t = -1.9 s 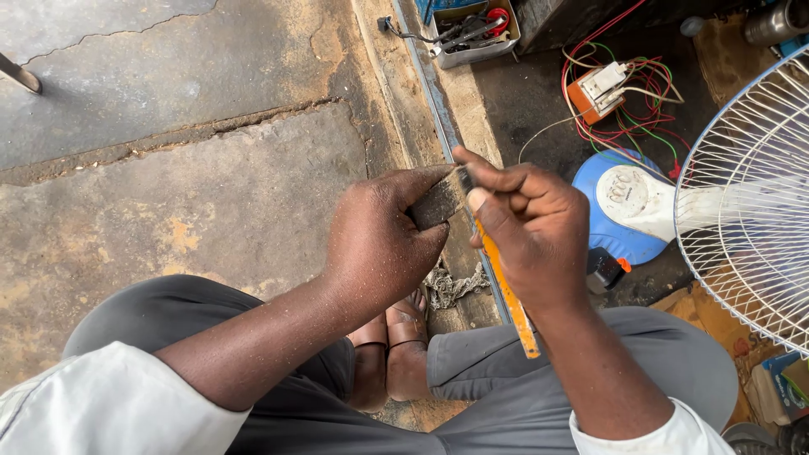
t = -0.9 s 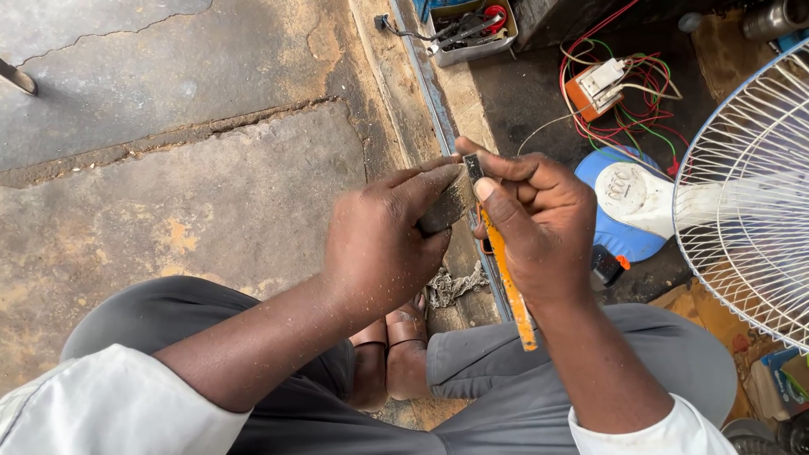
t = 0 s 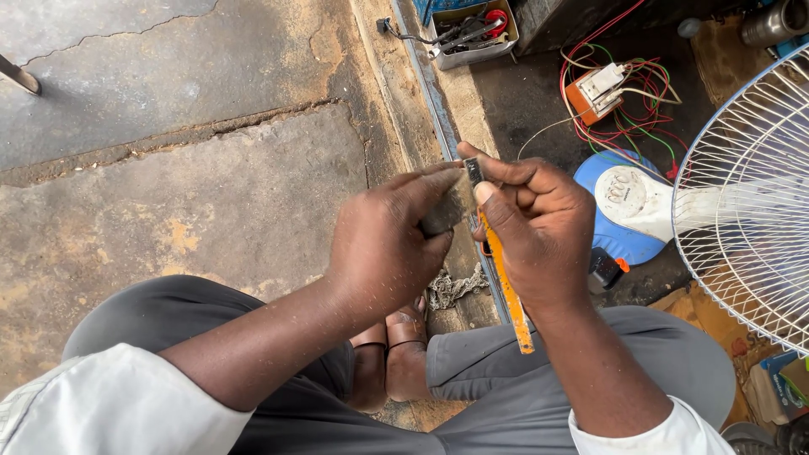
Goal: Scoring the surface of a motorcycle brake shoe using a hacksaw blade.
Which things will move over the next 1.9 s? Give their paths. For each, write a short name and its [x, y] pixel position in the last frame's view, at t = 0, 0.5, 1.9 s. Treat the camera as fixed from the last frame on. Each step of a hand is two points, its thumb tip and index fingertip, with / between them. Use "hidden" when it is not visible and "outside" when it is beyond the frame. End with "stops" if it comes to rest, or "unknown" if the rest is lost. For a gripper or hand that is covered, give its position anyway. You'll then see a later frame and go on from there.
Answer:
dark motorcycle brake shoe: [446, 210] [441, 206] [432, 194]
left hand: [443, 230]/[458, 169] [437, 226]/[452, 162] [435, 222]/[440, 168]

